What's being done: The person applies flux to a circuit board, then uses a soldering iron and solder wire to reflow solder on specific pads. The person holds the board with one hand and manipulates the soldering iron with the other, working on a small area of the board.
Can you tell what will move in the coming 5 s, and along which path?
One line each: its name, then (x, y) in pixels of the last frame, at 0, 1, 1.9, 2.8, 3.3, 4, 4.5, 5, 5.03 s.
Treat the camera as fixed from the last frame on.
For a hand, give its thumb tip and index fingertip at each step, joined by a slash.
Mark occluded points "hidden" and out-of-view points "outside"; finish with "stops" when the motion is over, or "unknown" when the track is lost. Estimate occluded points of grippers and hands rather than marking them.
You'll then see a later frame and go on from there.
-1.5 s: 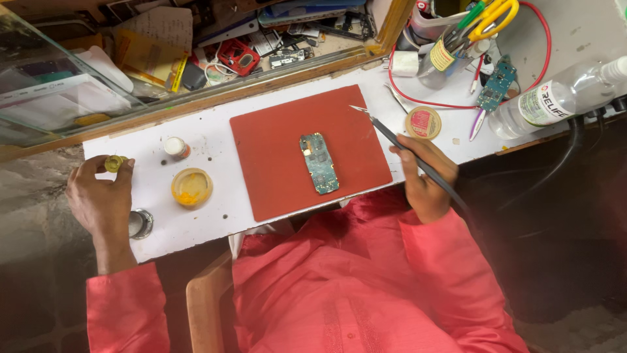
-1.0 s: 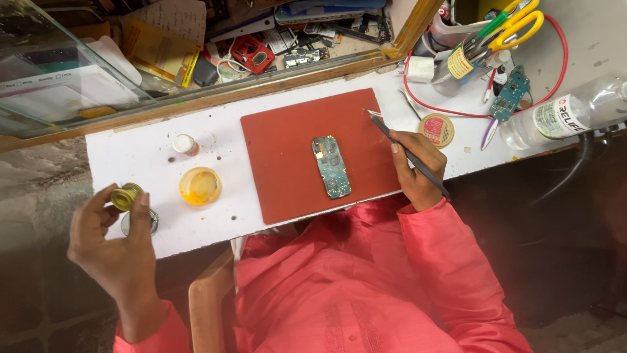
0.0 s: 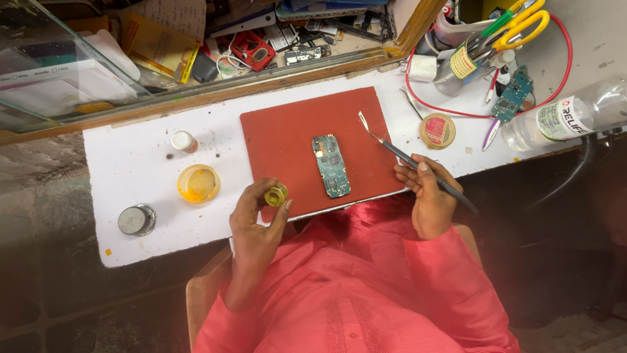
yellow solder wire spool: (275, 195) (281, 194) (282, 189) (284, 188) (309, 189) (285, 188) (282, 189) (287, 191) (289, 190)
grey soldering iron: (419, 170) (427, 165) (421, 167) (430, 187) (394, 191) (402, 175) (408, 185) outside outside
small silver scalpel blade: (363, 121) hidden (360, 108) stops
left hand: (288, 201)/(273, 182) (293, 199)/(279, 183) (293, 195)/(281, 177) (296, 196)/(284, 177) (322, 197)/(310, 181) (296, 194)/(284, 179) (293, 194)/(281, 179) (297, 197)/(286, 182) (298, 196)/(288, 182)
right hand: (423, 164)/(415, 157) (436, 163)/(426, 153) (427, 163)/(417, 153) (440, 187)/(433, 188) (409, 188)/(395, 185) (392, 171)/(395, 158) (408, 187)/(407, 178) outside outside

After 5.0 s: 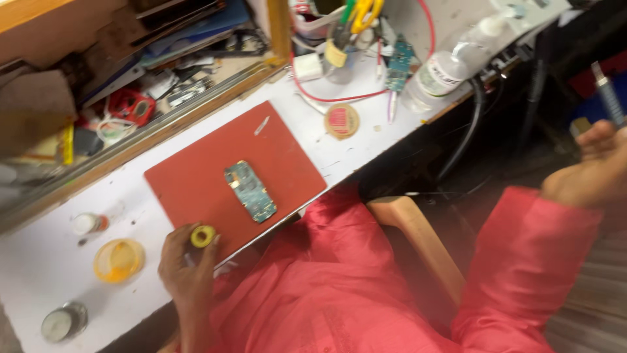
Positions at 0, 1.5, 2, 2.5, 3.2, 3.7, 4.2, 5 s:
yellow solder wire spool: (202, 236) (203, 233) (213, 233) (216, 226) (220, 222) (222, 222) stops
grey soldering iron: (613, 108) hidden (296, 193) (286, 197) stops
left hand: (215, 238)/(197, 228) (214, 234)/(196, 225) (219, 240)/(196, 225) (217, 235)/(195, 219) (221, 231)/(201, 215) (223, 229)/(204, 213) (224, 228)/(206, 212) (226, 227)/(209, 210)

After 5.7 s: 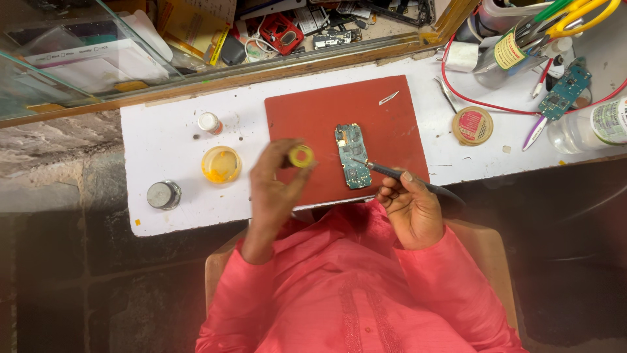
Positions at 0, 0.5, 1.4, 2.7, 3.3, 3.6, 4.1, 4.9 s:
yellow solder wire spool: (301, 156) (202, 140) (178, 140) stops
grey soldering iron: (405, 176) (416, 174) (431, 172) (461, 188) (454, 184) (448, 176) (430, 180) (386, 153)
left hand: (312, 162)/(299, 142) (216, 144)/(199, 131) (223, 149)/(211, 139) unknown
right hand: (410, 176)/(398, 174) (419, 173)/(409, 170) (432, 173)/(430, 163) (435, 179)/(438, 169) (437, 181)/(436, 174) (444, 176)/(445, 167) (415, 175)/(420, 166) (354, 165)/(380, 141)

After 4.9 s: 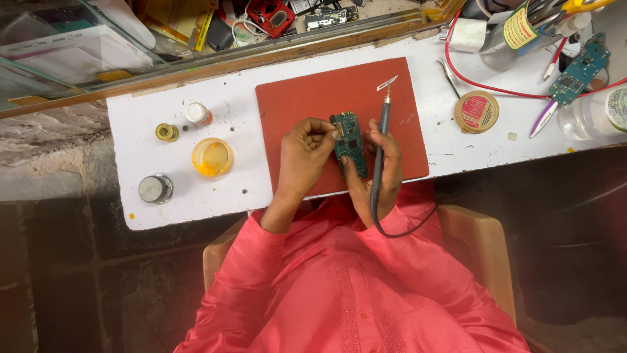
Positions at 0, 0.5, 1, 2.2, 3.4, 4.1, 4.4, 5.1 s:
right hand: (347, 159)/(374, 135) (348, 154)/(376, 138) (346, 149)/(369, 135) (343, 152)/(366, 143) stops

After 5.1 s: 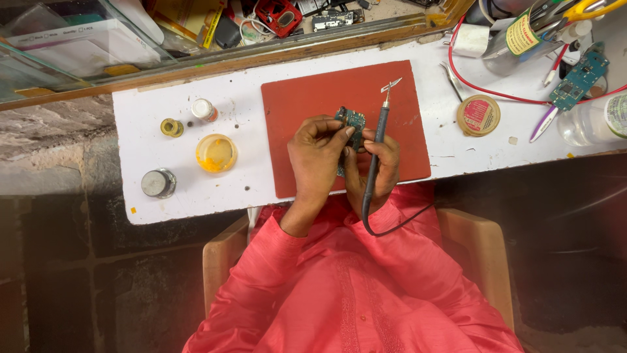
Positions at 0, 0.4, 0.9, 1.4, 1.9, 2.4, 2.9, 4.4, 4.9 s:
left hand: (348, 129)/(342, 126) (347, 133)/(340, 126) (344, 136)/(338, 128) (346, 131)/(340, 126) (345, 131)/(338, 127) (343, 137)/(331, 132) (341, 137)/(332, 125) (332, 126)/(326, 112) (333, 129)/(319, 106)

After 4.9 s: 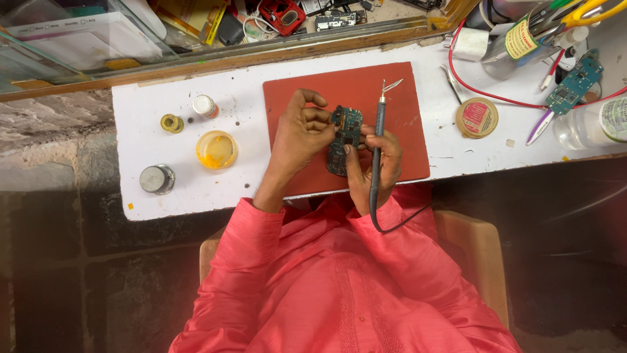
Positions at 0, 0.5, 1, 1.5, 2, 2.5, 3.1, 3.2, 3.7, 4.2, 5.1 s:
left hand: (335, 127)/(322, 103) (335, 125)/(330, 106) (335, 122)/(336, 107) (334, 125)/(336, 115) (336, 125)/(336, 114) (335, 127)/(337, 113) (337, 127)/(335, 112) (334, 127)/(335, 113) (335, 129)/(338, 111) (335, 127)/(338, 110) (325, 138)/(324, 108)
right hand: (348, 146)/(371, 138) (347, 147)/(371, 138) (347, 147)/(370, 137) (346, 148)/(371, 136) (348, 147)/(372, 135) (348, 147)/(372, 135) (346, 147)/(371, 134) (346, 147)/(371, 134) (347, 147)/(372, 134) (347, 148)/(372, 137) (342, 146)/(361, 129)

